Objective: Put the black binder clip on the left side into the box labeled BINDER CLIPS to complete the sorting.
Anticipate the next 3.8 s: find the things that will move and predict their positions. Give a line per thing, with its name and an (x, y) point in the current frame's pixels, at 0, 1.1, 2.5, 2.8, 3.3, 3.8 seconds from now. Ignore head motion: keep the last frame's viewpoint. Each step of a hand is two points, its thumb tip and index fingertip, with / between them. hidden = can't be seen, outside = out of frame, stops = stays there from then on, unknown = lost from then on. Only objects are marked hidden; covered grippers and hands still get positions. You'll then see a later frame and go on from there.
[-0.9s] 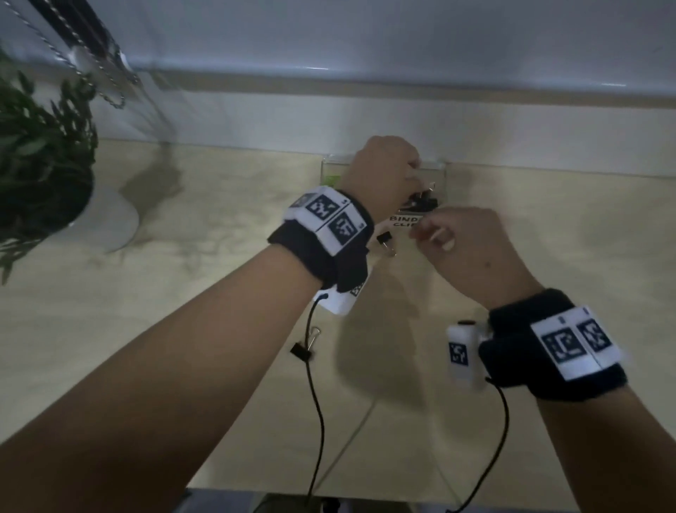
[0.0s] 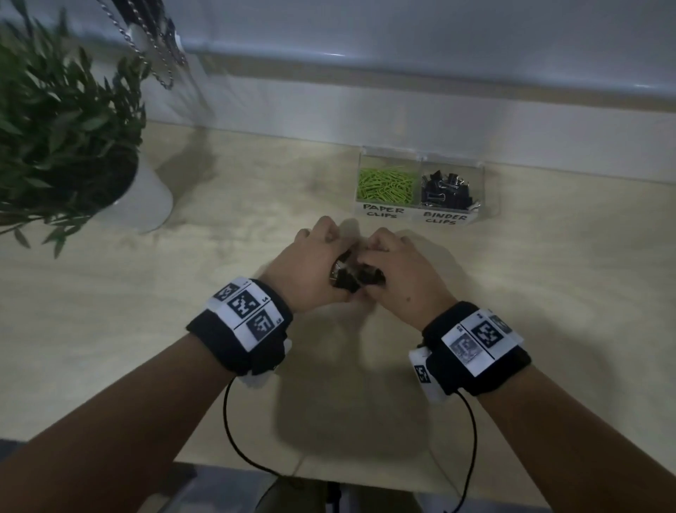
black binder clip: (341, 275) (403, 180) (386, 185) (386, 185) (386, 185) hidden
black binder clip: (371, 276) (459, 187) hidden hidden hidden hidden
black binder clip: hidden (370, 271) (377, 279) (366, 286) (352, 290) (422, 202)
black binder clip: hidden (409, 282) hidden (395, 254) (435, 263) hidden
left hand: (354, 298)/(359, 244) (427, 182)/(426, 180) (376, 292)/(376, 275) (358, 296)/(353, 288) (348, 300)/(354, 284) (418, 217)/(419, 198)
right hand: (365, 290)/(355, 267) (447, 198)/(442, 179) (374, 252)/(349, 238) (386, 260)/(392, 253) (425, 255)/(409, 254) (491, 189)/(468, 169)

